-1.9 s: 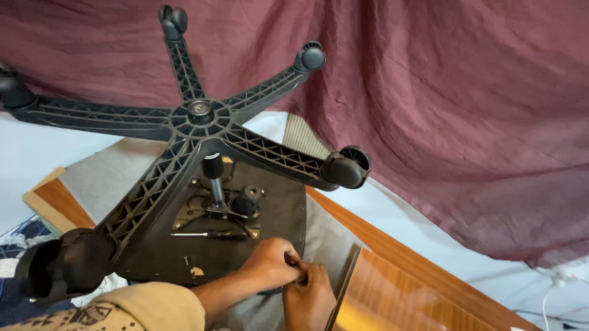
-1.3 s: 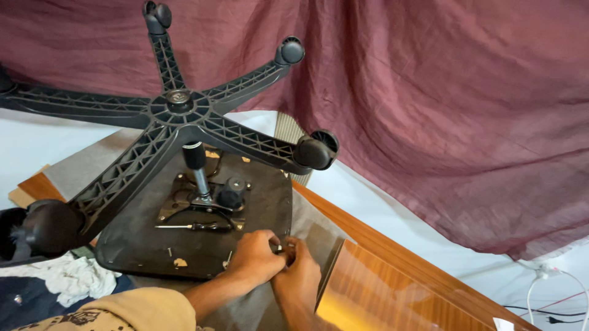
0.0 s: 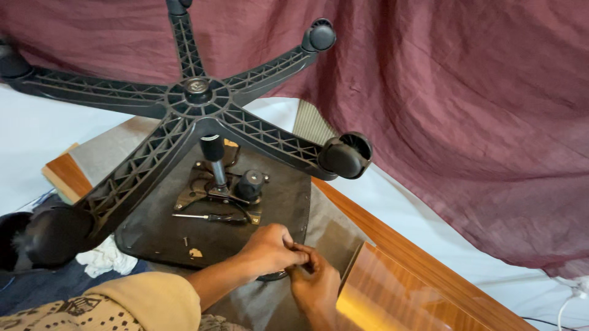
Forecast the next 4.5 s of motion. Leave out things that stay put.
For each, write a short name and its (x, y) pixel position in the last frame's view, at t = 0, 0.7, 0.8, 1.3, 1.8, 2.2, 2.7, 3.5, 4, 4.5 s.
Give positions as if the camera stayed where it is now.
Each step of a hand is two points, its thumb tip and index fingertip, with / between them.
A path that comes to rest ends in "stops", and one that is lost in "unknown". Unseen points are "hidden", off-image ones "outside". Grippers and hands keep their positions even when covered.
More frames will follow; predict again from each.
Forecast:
black-handled screwdriver: (296, 252) (294, 249) (295, 251) (295, 251) (294, 251) (291, 248) (294, 252) (294, 253) (291, 249) (297, 240)
left hand: (304, 259)/(288, 254) (305, 255)/(291, 253) (301, 253)/(295, 256) (297, 257)/(284, 257) (301, 257)/(293, 253) (297, 247)/(290, 248) (303, 247)/(288, 249) (300, 251)/(292, 250) (295, 245)/(288, 243) (307, 246)/(302, 236)
right hand: (289, 262)/(295, 245) (290, 257)/(305, 238) (292, 258)/(310, 224) (291, 258)/(299, 240) (287, 252)/(301, 244) (287, 252)/(301, 231) (291, 253)/(301, 232) (289, 254)/(299, 243) (286, 252)/(295, 235) (294, 251)/(306, 233)

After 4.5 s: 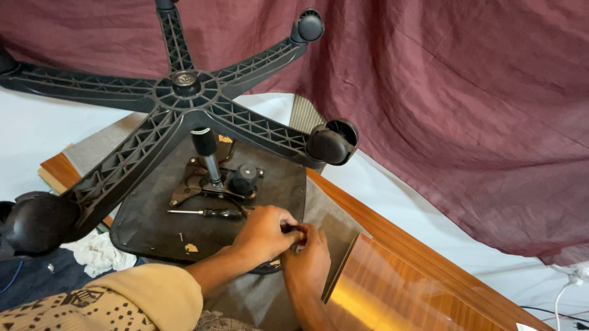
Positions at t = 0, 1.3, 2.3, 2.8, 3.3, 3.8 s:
black-handled screwdriver: (292, 232) (280, 235) stops
left hand: (301, 237)/(296, 227) (282, 239)/(283, 218) (288, 242)/(277, 237) (289, 244)/(283, 230) (285, 242)/(287, 218) (291, 240)/(295, 217)
right hand: (289, 243)/(300, 225) (275, 239)/(278, 228) (277, 243)/(290, 226) (274, 243)/(295, 213) (276, 243)/(289, 223) (281, 240)/(291, 225)

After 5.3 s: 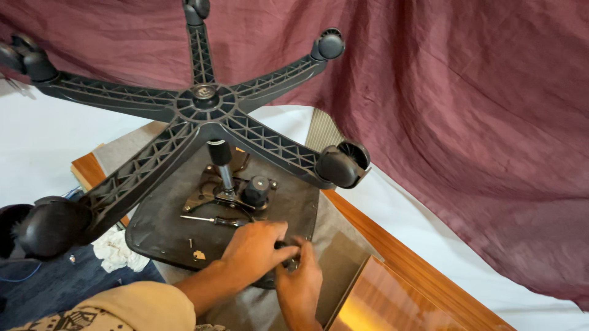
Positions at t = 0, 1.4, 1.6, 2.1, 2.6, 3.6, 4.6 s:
black-handled screwdriver: (285, 250) (293, 252) (291, 255) (294, 263) (300, 262) (286, 249) (289, 246)
left hand: (293, 250)/(277, 239) (293, 261)/(301, 236) (294, 258)/(293, 241) (291, 262)/(301, 252) (294, 268)/(309, 254) (297, 250)/(271, 243) (290, 254)/(285, 246)
right hand: (279, 257)/(294, 235) (294, 260)/(305, 226) (284, 264)/(301, 229) (286, 266)/(306, 229) (290, 265)/(313, 226) (278, 257)/(294, 232) (284, 258)/(287, 227)

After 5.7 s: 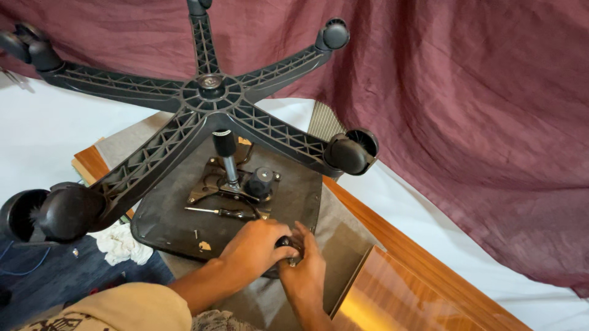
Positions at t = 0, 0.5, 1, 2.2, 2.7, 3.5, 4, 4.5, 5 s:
black-handled screwdriver: (286, 246) (294, 245) (286, 240) (288, 238) (299, 246) (291, 244) (294, 243) (292, 241) (288, 237)
left hand: (294, 253)/(291, 240) (286, 251)/(299, 232) (290, 245)/(282, 233) (293, 243)/(294, 231) (295, 245)/(306, 236) (293, 251)/(298, 235) (292, 246)/(298, 235) (293, 245)/(296, 236) (297, 243)/(287, 230)
right hand: (284, 254)/(296, 222) (285, 251)/(297, 221) (281, 250)/(288, 225) (281, 245)/(293, 215) (290, 252)/(304, 213) (285, 255)/(307, 205) (285, 248)/(301, 206) (289, 247)/(300, 212) (290, 249)/(300, 220)

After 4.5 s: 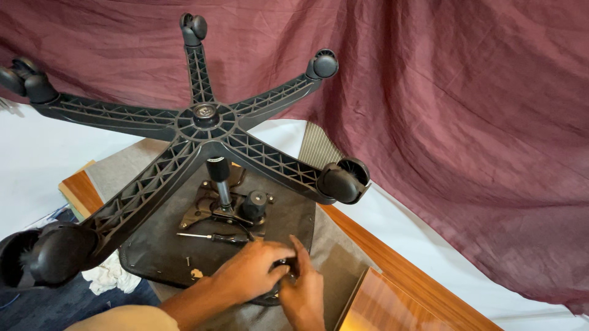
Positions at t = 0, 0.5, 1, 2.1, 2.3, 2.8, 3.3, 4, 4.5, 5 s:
black-handled screwdriver: (286, 267) (283, 262) (287, 262) (296, 257) (294, 258) (293, 263) (299, 267) (289, 268) (290, 266) (291, 271)
left hand: (288, 271)/(291, 261) (292, 268)/(282, 255) (289, 266)/(295, 254) (298, 268)/(298, 247) (296, 269)/(298, 247) (291, 270)/(302, 252) (304, 278)/(312, 258) (302, 279)/(296, 265) (305, 270)/(299, 259) (299, 278)/(298, 264)
right hand: (283, 272)/(294, 236) (285, 274)/(294, 244) (287, 267)/(295, 249) (291, 273)/(293, 257) (293, 273)/(293, 255) (287, 278)/(291, 260) (291, 276)/(297, 263) (287, 288)/(291, 286) (285, 290)/(287, 292) (285, 290)/(287, 291)

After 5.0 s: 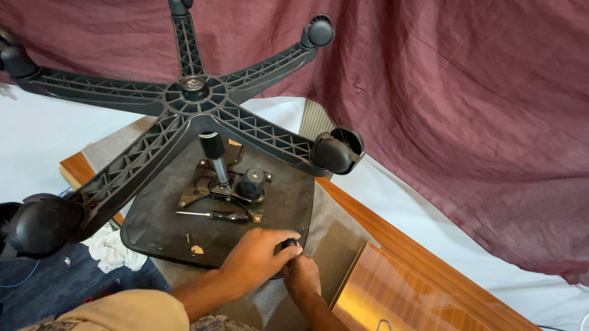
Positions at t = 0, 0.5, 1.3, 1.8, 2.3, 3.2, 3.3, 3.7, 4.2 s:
black-handled screwdriver: (291, 246) (297, 246) (298, 245) (303, 252) (309, 255) (303, 250) (302, 243) (296, 236) (299, 238)
left hand: (298, 251)/(297, 238) (309, 252)/(304, 238) (297, 248)/(305, 235) (309, 259)/(315, 241) (311, 264)/(314, 246) (314, 254)/(316, 247) (311, 249)/(313, 227) (299, 241)/(301, 230) (309, 242)/(307, 223)
right hand: (286, 264)/(288, 265) (291, 266)/(293, 264) (289, 265)/(291, 270) (292, 265)/(292, 265) (291, 260)/(291, 252) (291, 261)/(294, 259) (292, 262)/(295, 264) (286, 263)/(288, 264) (289, 259)/(294, 264)

